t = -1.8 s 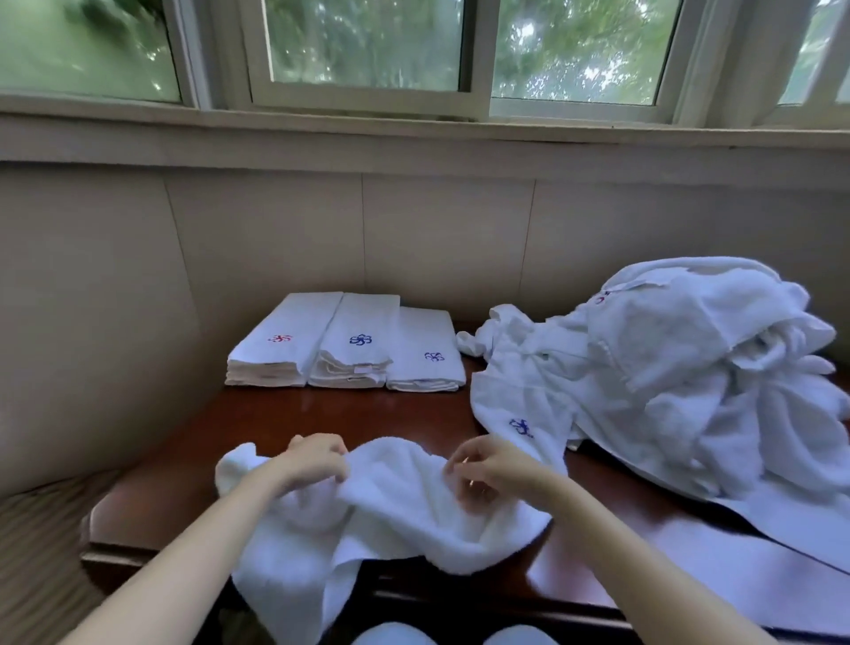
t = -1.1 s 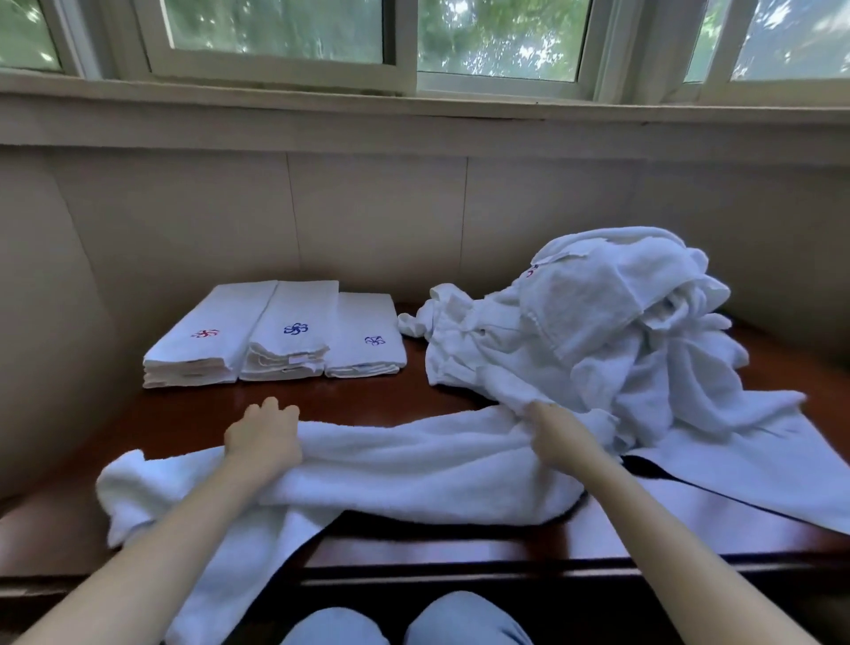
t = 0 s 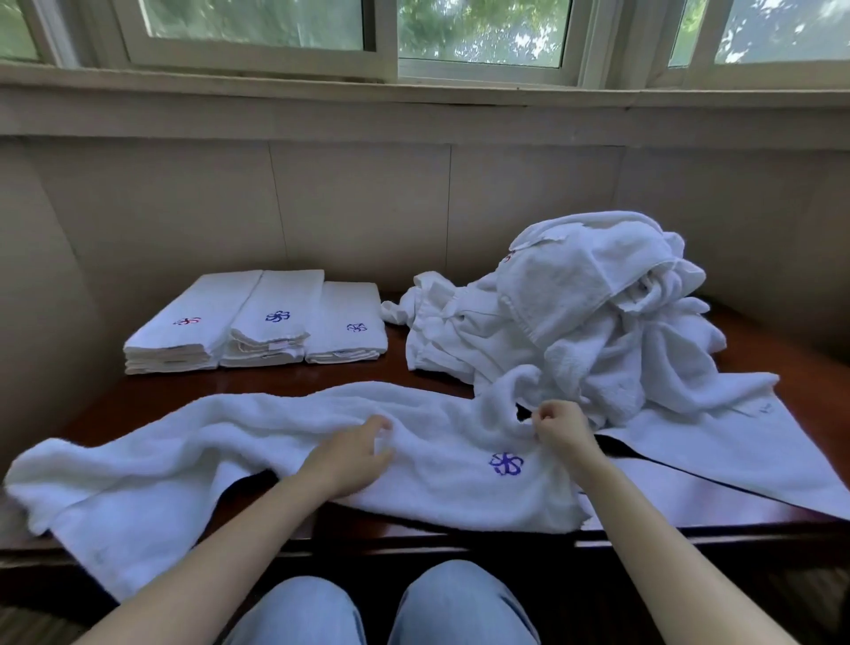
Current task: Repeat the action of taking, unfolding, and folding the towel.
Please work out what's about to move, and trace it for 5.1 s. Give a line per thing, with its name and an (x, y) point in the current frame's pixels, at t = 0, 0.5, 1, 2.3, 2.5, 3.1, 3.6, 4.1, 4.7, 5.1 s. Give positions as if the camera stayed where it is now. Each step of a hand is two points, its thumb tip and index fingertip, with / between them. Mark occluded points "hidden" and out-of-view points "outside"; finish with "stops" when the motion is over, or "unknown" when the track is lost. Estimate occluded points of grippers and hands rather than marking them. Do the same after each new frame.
white towel with purple flower: (319, 439) (321, 467) (329, 464) (314, 283) (301, 217) (320, 441) (312, 483) (321, 486) (288, 437) (286, 467)
left hand: (390, 447)/(390, 429) (337, 448)/(359, 422) (389, 407)/(371, 421) (81, 252)/(100, 248) (26, 192)/(42, 175) (264, 463)/(252, 441) (265, 445)/(253, 426) (240, 417)/(228, 405) (119, 363)/(128, 355) (98, 456)/(118, 430)
right hand: (545, 428)/(541, 433) (466, 410)/(453, 395) (472, 373)/(466, 375) (461, 231)/(447, 236) (482, 177)/(469, 188) (455, 445)/(462, 429) (476, 435)/(488, 427) (476, 411)/(465, 409) (412, 315)/(414, 316) (394, 427)/(384, 404)

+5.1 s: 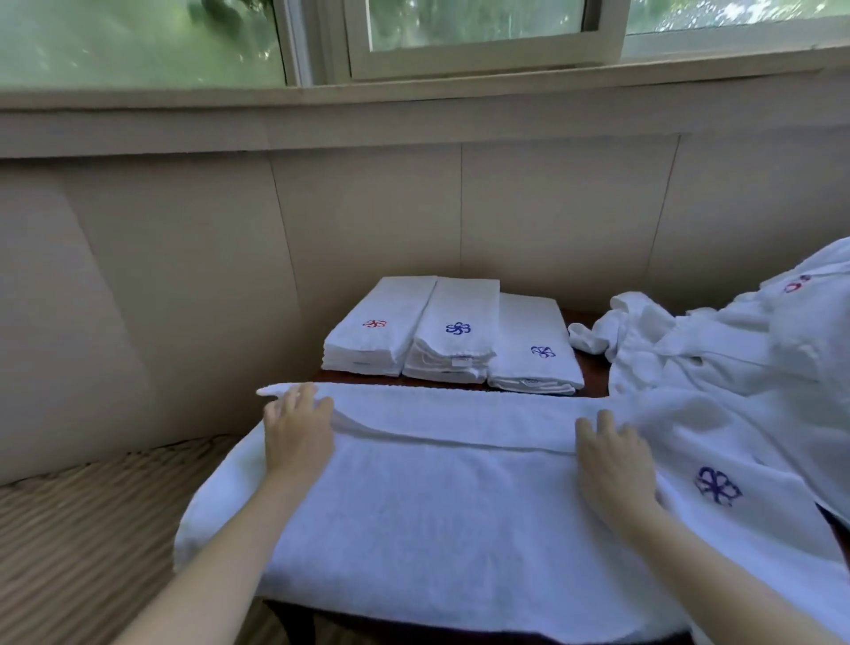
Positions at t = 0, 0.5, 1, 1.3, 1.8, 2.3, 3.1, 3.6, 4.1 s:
white towel with purple flower: (471, 512) (478, 511) (493, 518) (491, 515) (495, 531) (532, 527) (521, 537) (519, 541) (530, 557)
left hand: (299, 450)/(317, 428) (275, 424)/(291, 405) (345, 464)/(345, 448) (497, 477)/(477, 442) (622, 516)/(590, 479) (742, 484)/(761, 444) (660, 534)/(672, 488) (500, 500)/(520, 472) (320, 576)/(353, 532)
right hand: (607, 496)/(593, 462) (543, 450)/(532, 449) (606, 459)/(586, 418) (748, 534)/(743, 534) (830, 512)/(822, 501) (792, 530)/(765, 478) (798, 518)/(824, 505) (661, 525)/(643, 494) outside/(450, 555)

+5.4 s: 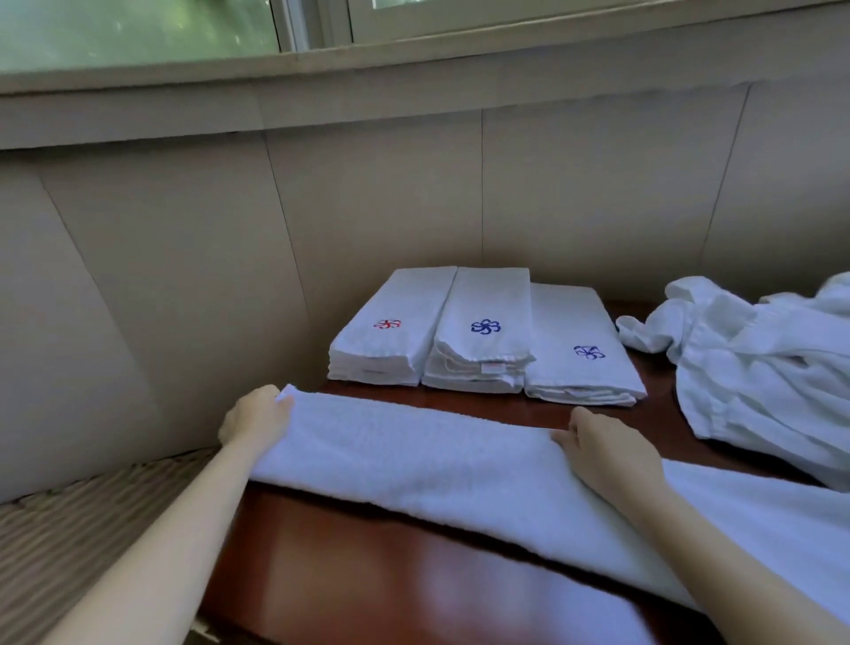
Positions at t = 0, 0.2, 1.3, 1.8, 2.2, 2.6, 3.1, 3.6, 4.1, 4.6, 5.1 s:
white towel with purple flower: (525, 489) (537, 494) (630, 584) (642, 583) (613, 574) (629, 582) outside outside outside outside outside
left hand: (279, 392)/(273, 415) (290, 380)/(282, 393) (604, 512)/(578, 465) (488, 474)/(438, 442) (454, 455)/(422, 422) (389, 449)/(326, 405) (594, 540)/(631, 466) (703, 517)/(683, 455) (691, 560)/(559, 498) (644, 538)/(590, 526) (635, 431)/(656, 435)
right hand: (555, 421)/(578, 434) (563, 423)/(584, 435) outside outside/(837, 562) (676, 586)/(648, 515) (667, 572)/(649, 504) outside/(806, 508) outside outside outside (768, 527)/(754, 485)

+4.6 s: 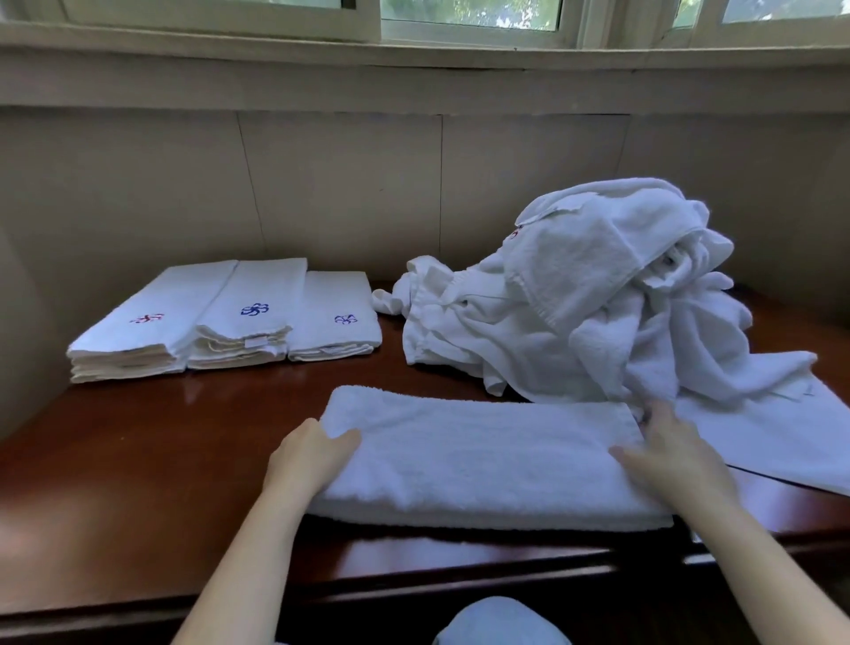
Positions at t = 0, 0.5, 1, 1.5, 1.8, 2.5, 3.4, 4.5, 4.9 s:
white towel with purple flower: (485, 461) (465, 436) (384, 430) (374, 437) (349, 367) (333, 290) (332, 297) (339, 288) (339, 288)
left hand: (348, 431)/(321, 438) (296, 347)/(312, 347) (282, 417)/(272, 438) (289, 480)/(289, 412) (262, 420)/(269, 358) (305, 311)/(302, 305) (321, 306)/(304, 295) (289, 358)/(284, 351) (439, 298)/(442, 280)
right hand: (613, 458)/(645, 430) (393, 392)/(395, 373) (439, 400)/(468, 396) (438, 405)/(434, 375) (423, 330)/(406, 286) (358, 300)/(360, 294) (299, 281)/(300, 279) (311, 348)/(292, 346) (544, 247)/(540, 210)

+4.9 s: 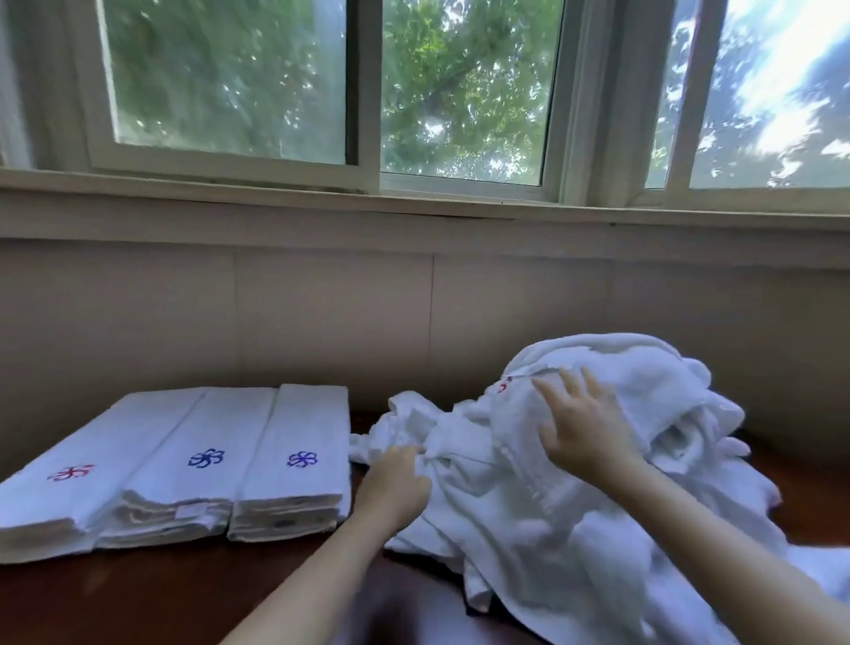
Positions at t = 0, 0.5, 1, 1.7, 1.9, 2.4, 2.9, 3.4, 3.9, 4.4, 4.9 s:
white towel with red flower: (604, 412) (599, 436) (482, 596) outside outside outside (316, 601) outside (302, 567) (282, 455) outside
left hand: (419, 468)/(425, 440) (527, 428)/(539, 431) (400, 639)/(403, 631) outside outside outside outside/(51, 526) outside/(147, 620) outside/(5, 493) outside outside
right hand: (540, 416)/(533, 372) (593, 477)/(620, 482) (558, 603)/(533, 581) outside outside (502, 608)/(495, 596) (480, 597)/(481, 613) outside/(368, 625) (478, 498)/(477, 494) (559, 457)/(564, 473) outside

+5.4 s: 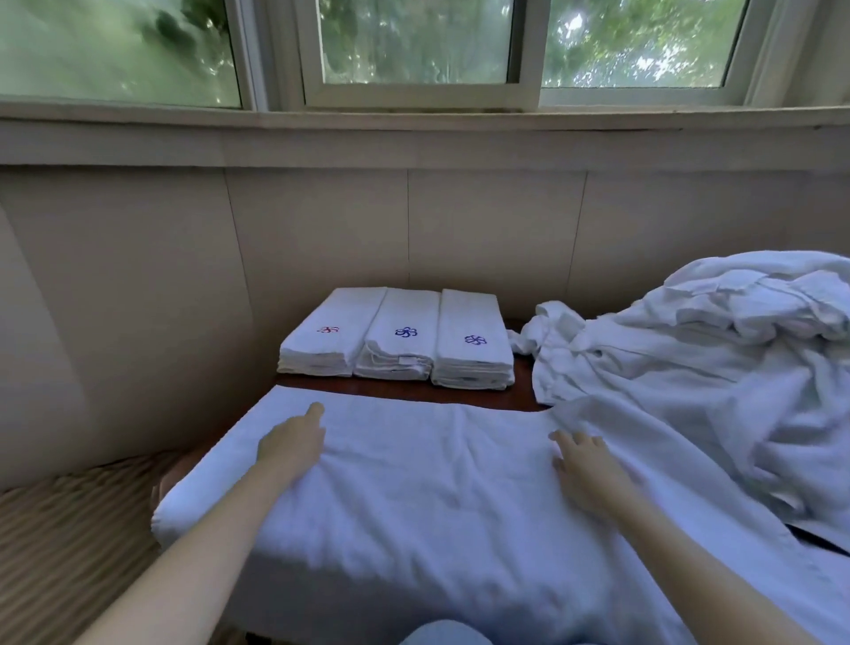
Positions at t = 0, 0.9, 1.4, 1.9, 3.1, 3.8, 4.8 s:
white towel with red flower: (452, 512) (458, 457) (464, 490) (458, 497) (473, 479) (459, 495) (483, 489)
left hand: (316, 423)/(317, 408) (286, 366)/(297, 358) (244, 427)/(227, 391) (309, 425)/(304, 402) (635, 476)/(655, 445) (546, 432)/(532, 409) (339, 524)/(348, 462)
right hand: (559, 455)/(551, 431) (570, 357)/(567, 351) (584, 487)/(574, 475) (572, 476)/(565, 477) (741, 414)/(739, 410) (724, 421)/(735, 418) (427, 489)/(422, 473)

